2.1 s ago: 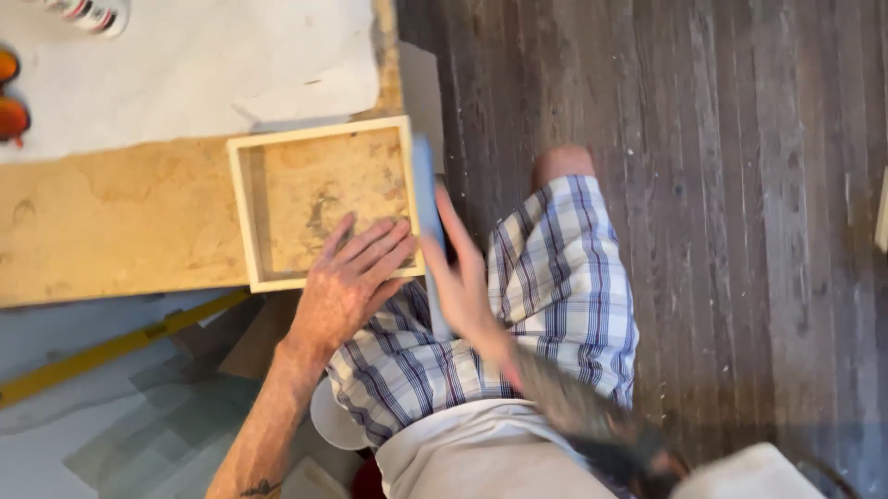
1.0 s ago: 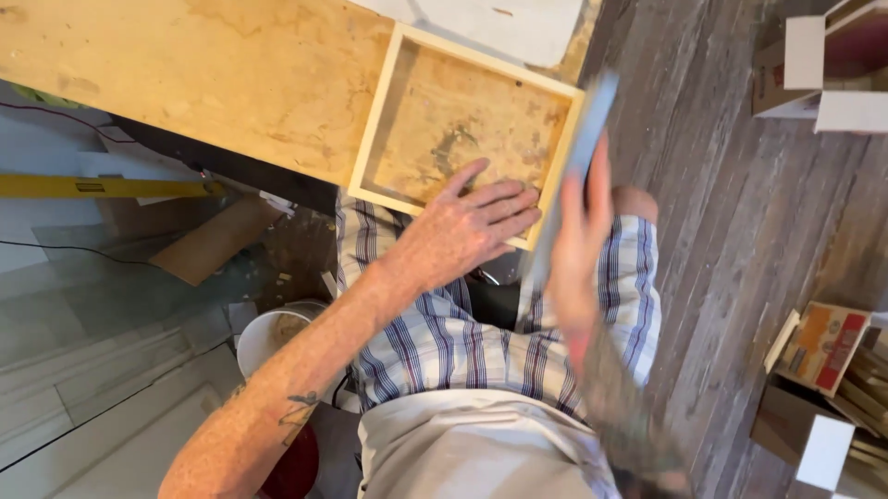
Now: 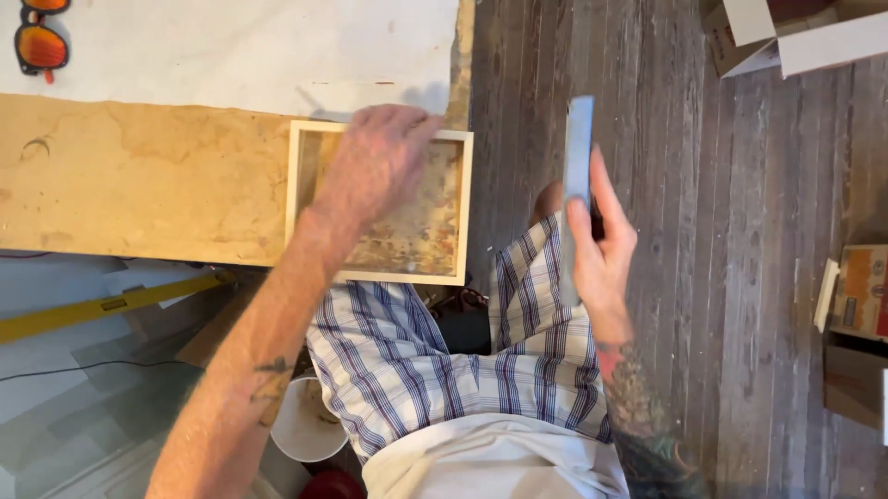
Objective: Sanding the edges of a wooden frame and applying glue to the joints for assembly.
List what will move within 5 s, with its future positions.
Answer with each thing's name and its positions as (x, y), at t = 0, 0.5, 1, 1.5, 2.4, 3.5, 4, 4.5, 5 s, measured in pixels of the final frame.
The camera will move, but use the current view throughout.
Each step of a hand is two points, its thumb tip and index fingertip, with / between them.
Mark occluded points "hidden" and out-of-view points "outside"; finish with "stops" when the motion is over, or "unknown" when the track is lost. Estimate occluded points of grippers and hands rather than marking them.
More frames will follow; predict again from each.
light wooden frame: (379, 202) (417, 196) (398, 186) (396, 190) stops
blue sanding block: (576, 198) (605, 246) (553, 262) (517, 263) (482, 234) (477, 188) (482, 165) (481, 145) (483, 134)
left hand: (420, 157)/(438, 134) (357, 151)/(342, 151) (354, 165)/(315, 150) (433, 285)/(440, 282) (451, 286)/(469, 238) (447, 294)/(463, 238) (450, 290)/(464, 239) (447, 290)/(462, 239) (441, 294)/(462, 235)
right hand: (575, 206)/(595, 163) (609, 242)/(632, 205) (555, 257)/(570, 219) (520, 258)/(531, 220) (479, 227)/(501, 189) (473, 188)/(492, 148) (476, 165)/(495, 125) (474, 146)/(495, 107) (482, 134)/(498, 97)

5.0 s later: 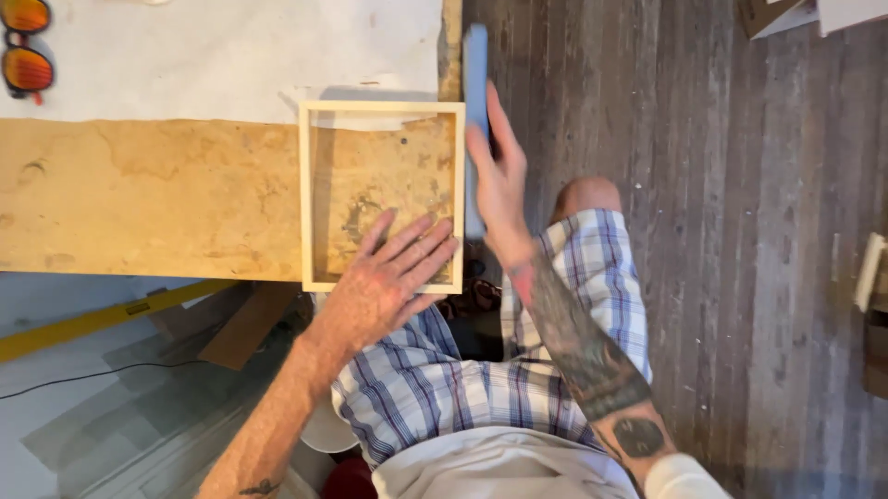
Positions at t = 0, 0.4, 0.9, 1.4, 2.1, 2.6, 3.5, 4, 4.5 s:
blue sanding block: (476, 130) (479, 126) (475, 101) (476, 108) (468, 297) (471, 287) (476, 308) (474, 289) (469, 296)
right hand: (473, 130)/(490, 87) (473, 128)/(496, 85) (474, 106)/(493, 60) (475, 111)/(497, 67) (465, 295)/(485, 250) (464, 287)/(485, 240) (466, 317)/(483, 267) (460, 320)/(469, 279) (463, 329)/(465, 290)

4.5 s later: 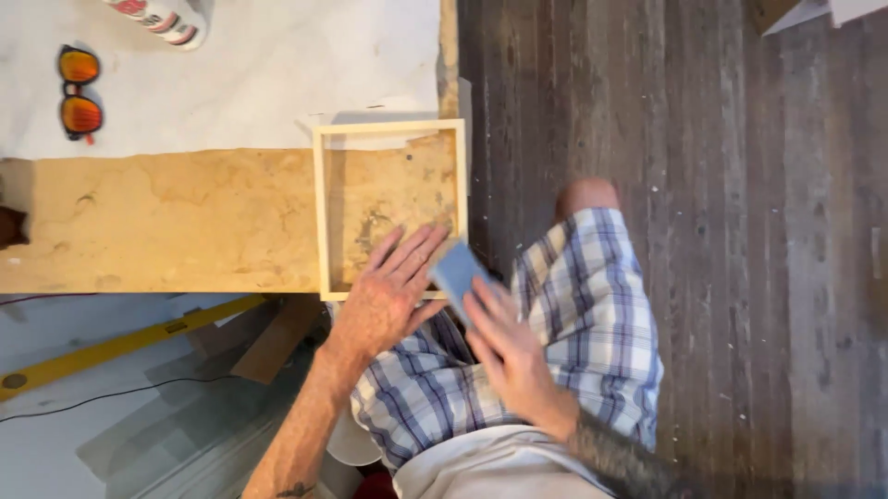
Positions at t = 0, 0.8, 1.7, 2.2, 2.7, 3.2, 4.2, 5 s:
light wooden frame: (393, 209) (400, 213) (405, 207) (405, 207) (406, 205) (405, 203) (401, 235) (385, 216)
blue sanding block: (475, 302) (485, 356) (489, 342) (486, 343) (485, 341) (487, 338) (641, 344) (482, 265)
left hand: (454, 303)/(451, 241) (411, 310)/(435, 238) (427, 174)/(455, 171) (426, 241)/(462, 244) (417, 215)/(457, 220) (424, 222)/(451, 220) (327, 211)/(318, 204) (430, 295)/(442, 279)
right hand: (471, 334)/(470, 295) (485, 380)/(456, 301) (479, 358)/(447, 287) (480, 365)/(448, 285) (480, 361)/(448, 283) (478, 361)/(448, 279) (661, 369)/(669, 291) (474, 260)/(496, 219)

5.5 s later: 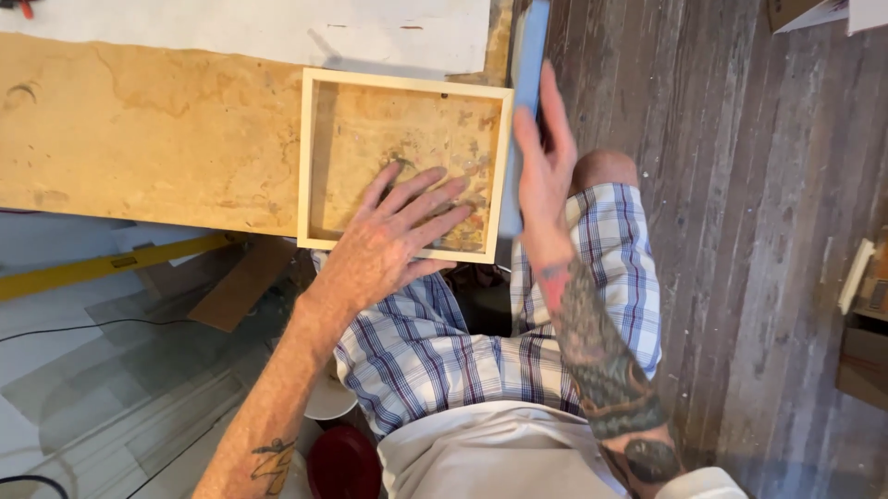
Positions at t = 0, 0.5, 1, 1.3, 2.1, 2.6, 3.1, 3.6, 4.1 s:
blue sanding block: (523, 114) (522, 93) (523, 120) (511, 181) (497, 261) (496, 286) (501, 285) (501, 276) (502, 270)
left hand: (449, 267)/(470, 204) (448, 264)/(482, 208) (451, 276)/(487, 199) (453, 285)/(489, 195) (446, 285)/(487, 196) (453, 291)/(487, 194) (451, 292)/(485, 197) (445, 269)/(493, 198) (462, 289)/(494, 196)
right hand: (519, 112)/(549, 67) (520, 97)/(546, 54) (520, 118)/(544, 71) (507, 175)/(536, 131) (497, 258)/(521, 214) (496, 285)/(519, 235) (500, 285)/(518, 235) (502, 273)/(522, 224) (500, 268)/(523, 219)

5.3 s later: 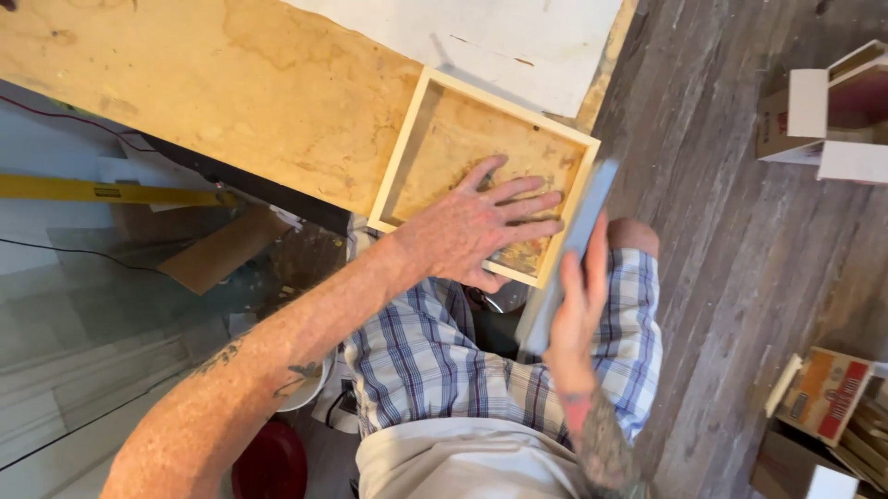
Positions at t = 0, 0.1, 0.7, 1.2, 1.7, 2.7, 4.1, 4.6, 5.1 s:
light wooden frame: (483, 177) (485, 176) (481, 176) (487, 178) (510, 186) (501, 190) (529, 194) (525, 232) (628, 265)
blue sanding block: (570, 256) (601, 181) (613, 147) (647, 111) (498, 326) (510, 332) (505, 334) (632, 398) (639, 345)
left hand: (501, 296)/(563, 226) (506, 298)/(566, 224) (498, 291)/(559, 223) (503, 284)/(554, 225) (544, 259)/(579, 250) (539, 116)/(587, 106) (508, 262)/(551, 224) (568, 356)/(572, 336) (619, 481)/(638, 418)
right hand: (570, 252)/(601, 215) (599, 176)/(631, 143) (604, 154)/(639, 111) (625, 125)/(667, 73) (499, 363)/(506, 266) (493, 355)/(512, 266) (483, 363)/(497, 282) (643, 430)/(634, 371) (645, 372)/(660, 325)

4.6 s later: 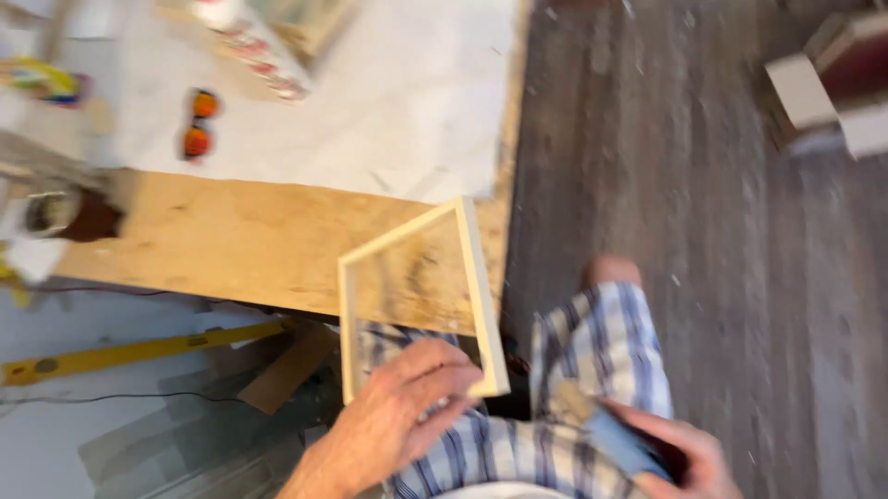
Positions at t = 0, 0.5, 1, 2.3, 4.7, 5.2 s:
light wooden frame: (419, 305) (420, 318) (411, 232) (378, 273) (210, 141) (210, 141)
blue sanding block: (616, 438) (614, 382) (624, 417) (604, 407) hidden hidden
orange-lens sunglasses: (200, 125) (200, 125) (200, 125) (200, 125) (204, 121) (139, 105)
left hand: (477, 400)/(480, 381) (445, 485)/(466, 432) (357, 444)/(368, 407) (380, 434)/(394, 412) (233, 147)/(197, 138) (177, 114)/(155, 123)
right hand: (631, 470)/(615, 409) (623, 408)/(630, 357) (642, 456)/(640, 380) (625, 447)/(625, 389) unknown

